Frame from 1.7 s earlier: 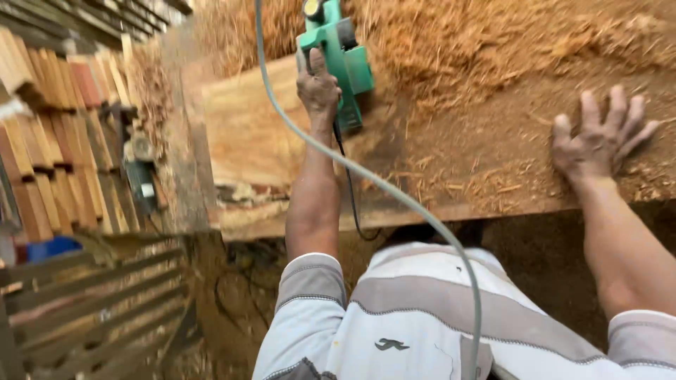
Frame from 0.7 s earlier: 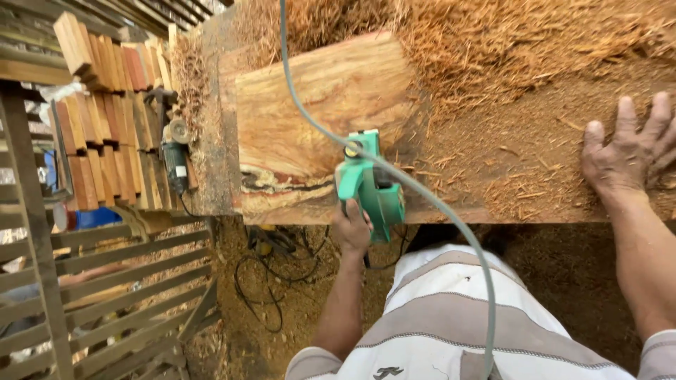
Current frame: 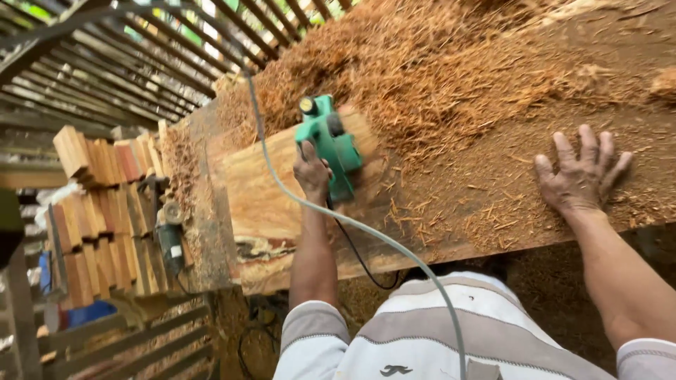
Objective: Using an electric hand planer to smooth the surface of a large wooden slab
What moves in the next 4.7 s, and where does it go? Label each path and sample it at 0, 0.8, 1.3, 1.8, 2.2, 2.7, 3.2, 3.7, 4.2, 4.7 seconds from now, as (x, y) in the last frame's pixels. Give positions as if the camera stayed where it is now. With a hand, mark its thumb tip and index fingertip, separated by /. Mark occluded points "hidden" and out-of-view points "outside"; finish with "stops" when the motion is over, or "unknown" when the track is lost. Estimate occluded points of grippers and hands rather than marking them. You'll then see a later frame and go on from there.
green electric hand planer: (328, 144) (314, 166) (310, 169) (309, 230) (282, 146) (331, 227) (328, 121) (381, 204) (366, 113) (413, 245)
left hand: (303, 146)/(317, 156) (288, 167)/(304, 180) (286, 173)/(299, 187) (284, 243)/(300, 253) (255, 142)/(269, 152) (305, 235)/(322, 251) (304, 115)/(321, 131) (361, 212)/(371, 229) (350, 106)/(359, 116) (406, 263)/(413, 269)

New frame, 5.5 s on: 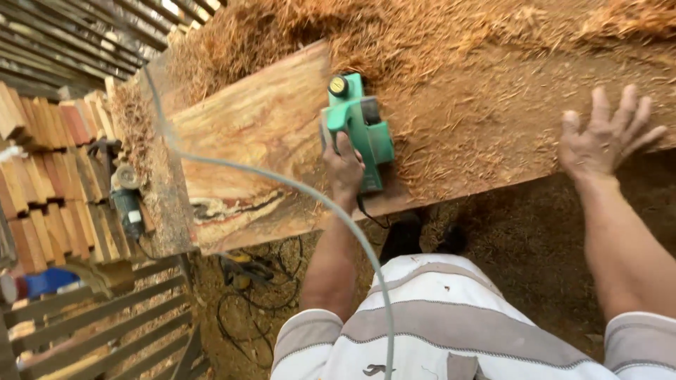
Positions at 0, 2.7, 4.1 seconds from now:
green electric hand planer: (356, 127) (421, 140) (456, 117)
left hand: (340, 134)/(343, 137) (399, 151)/(407, 165) (440, 134)/(451, 155)
right hand: (573, 106)/(597, 90) outside outside

